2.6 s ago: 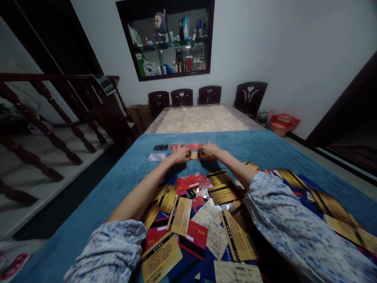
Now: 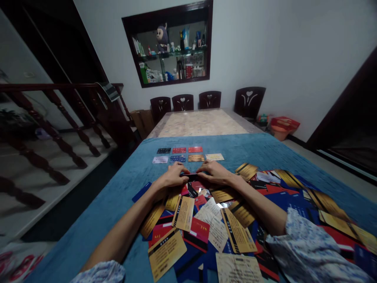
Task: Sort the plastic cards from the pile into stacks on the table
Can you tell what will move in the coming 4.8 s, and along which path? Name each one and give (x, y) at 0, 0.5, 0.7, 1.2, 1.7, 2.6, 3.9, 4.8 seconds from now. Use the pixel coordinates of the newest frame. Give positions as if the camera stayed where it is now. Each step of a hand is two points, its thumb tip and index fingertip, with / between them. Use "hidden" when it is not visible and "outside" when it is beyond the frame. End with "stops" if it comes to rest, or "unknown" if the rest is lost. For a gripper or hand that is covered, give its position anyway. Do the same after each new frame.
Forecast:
red plastic card: (192, 176) (193, 168) (193, 168) (193, 167) (192, 167) (196, 161) (211, 146) (211, 148)
left hand: (187, 178)/(190, 175) (182, 170)/(188, 168) (183, 170)/(189, 166) (183, 170)/(189, 164) (183, 169)/(188, 165) (188, 169)/(191, 157) (206, 152)/(206, 148) (204, 152)/(207, 150)
right hand: (198, 175)/(197, 176) (202, 168)/(197, 166) (203, 168)/(196, 162) (202, 168)/(196, 163) (203, 170)/(196, 162) (205, 163)/(200, 155) (219, 150)/(216, 147) (217, 150)/(214, 150)

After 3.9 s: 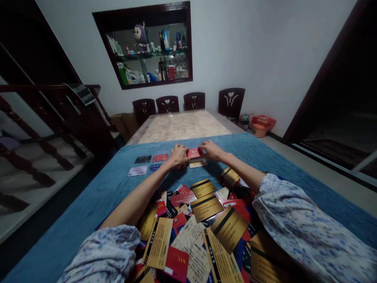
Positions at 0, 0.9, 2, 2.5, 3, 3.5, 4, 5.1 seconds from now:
gold card with black stripe: (203, 188) (203, 188) (203, 188) (203, 188) (203, 188) (203, 188) (202, 189) (195, 182)
left hand: (189, 159)/(189, 154) (188, 158)/(190, 155) (188, 156)/(192, 156) (187, 161)/(193, 156) (184, 172)/(193, 168) (190, 193)/(201, 188) (190, 196)/(198, 195) (185, 183)/(192, 184)
right hand: (202, 156)/(200, 153) (201, 155)/(198, 155) (200, 155)/(198, 153) (201, 153)/(196, 152) (201, 165)/(197, 167) (209, 184)/(201, 183) (204, 188)/(198, 186) (199, 181)/(198, 184)

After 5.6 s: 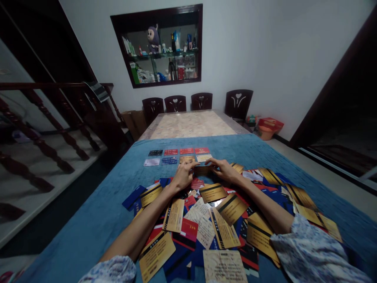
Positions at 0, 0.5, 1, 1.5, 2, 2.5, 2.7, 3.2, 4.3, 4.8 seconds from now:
gold card with black stripe: (202, 168) (202, 169) (204, 167) (206, 168) (201, 167) (201, 170) (201, 170) (200, 169) (187, 156) (186, 157)
left hand: (191, 172)/(200, 165) (191, 173)/(200, 167) (193, 174)/(201, 168) (193, 170)/(198, 167) (193, 172)/(200, 166) (192, 176)/(199, 168) (192, 176)/(198, 167) (193, 176)/(196, 163) (181, 163)/(183, 156) (182, 165)/(182, 160)
right hand: (210, 168)/(204, 166) (212, 174)/(208, 170) (211, 166)/(210, 165) (207, 166)/(202, 163) (206, 171)/(200, 167) (209, 177)/(201, 166) (209, 178)/(202, 165) (208, 175)/(201, 163) (192, 162)/(192, 158) (193, 163)/(192, 159)

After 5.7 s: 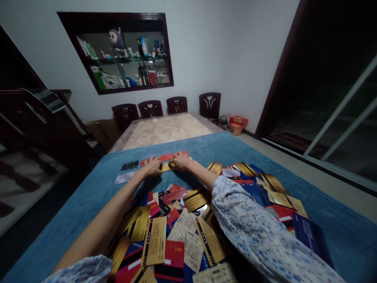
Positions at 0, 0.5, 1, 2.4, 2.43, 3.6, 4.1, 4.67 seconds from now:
blue plastic card: hidden hidden hidden hidden hidden (230, 178) (228, 178) (222, 176)
left hand: (159, 173)/(161, 171) (159, 172)/(163, 169) (170, 169)/(175, 163) (235, 195)/(251, 194) (234, 195)/(248, 193) (236, 190)/(226, 186) (224, 189)/(224, 191) (211, 178)/(219, 181)
right hand: (172, 170)/(170, 167) (174, 166)/(171, 161) (200, 156)/(196, 153) (250, 177)/(243, 176) (249, 177)/(242, 176) (234, 182)/(227, 176) (233, 181)/(225, 177) (231, 172)/(225, 172)

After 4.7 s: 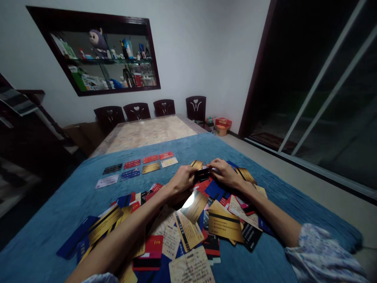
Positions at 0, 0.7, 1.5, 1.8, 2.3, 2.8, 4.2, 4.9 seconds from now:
blue plastic card: (202, 174) (200, 167) (195, 171) (194, 172) (182, 174) (164, 175) (123, 177) (123, 176)
left hand: (192, 175)/(199, 178) (191, 170)/(197, 166) (190, 178)/(193, 169) (188, 179)/(191, 171) (177, 181)/(181, 171) (160, 183)/(164, 172) (123, 185)/(128, 175) (121, 185)/(127, 177)
right hand: (210, 170)/(205, 170) (210, 169)/(202, 160) (206, 175)/(201, 164) (205, 177)/(200, 166) (194, 177)/(189, 168) (177, 178)/(174, 169) (140, 180)/(138, 173) (138, 180)/(136, 174)

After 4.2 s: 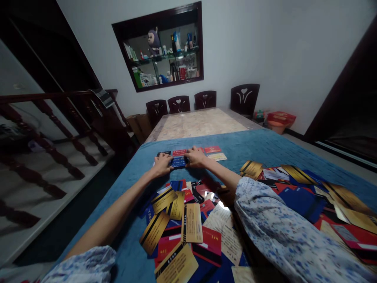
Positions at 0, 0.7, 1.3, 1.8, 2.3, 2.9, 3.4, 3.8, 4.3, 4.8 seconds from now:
left hand: (172, 168)/(175, 160) (169, 167)/(174, 162) (170, 167)/(175, 162) (169, 166)/(175, 161) (169, 166)/(176, 161) (171, 166)/(179, 159) (187, 165)/(196, 158) (212, 168)/(220, 161) (241, 174)/(250, 170) (262, 172)/(267, 174)
right hand: (186, 167)/(185, 160) (184, 166)/(182, 160) (184, 166)/(184, 161) (185, 164)/(184, 160) (185, 162)/(184, 160) (196, 159)/(195, 156) (230, 158)/(225, 154) (263, 161)/(256, 156) (273, 166)/(267, 163) (278, 170)/(272, 172)

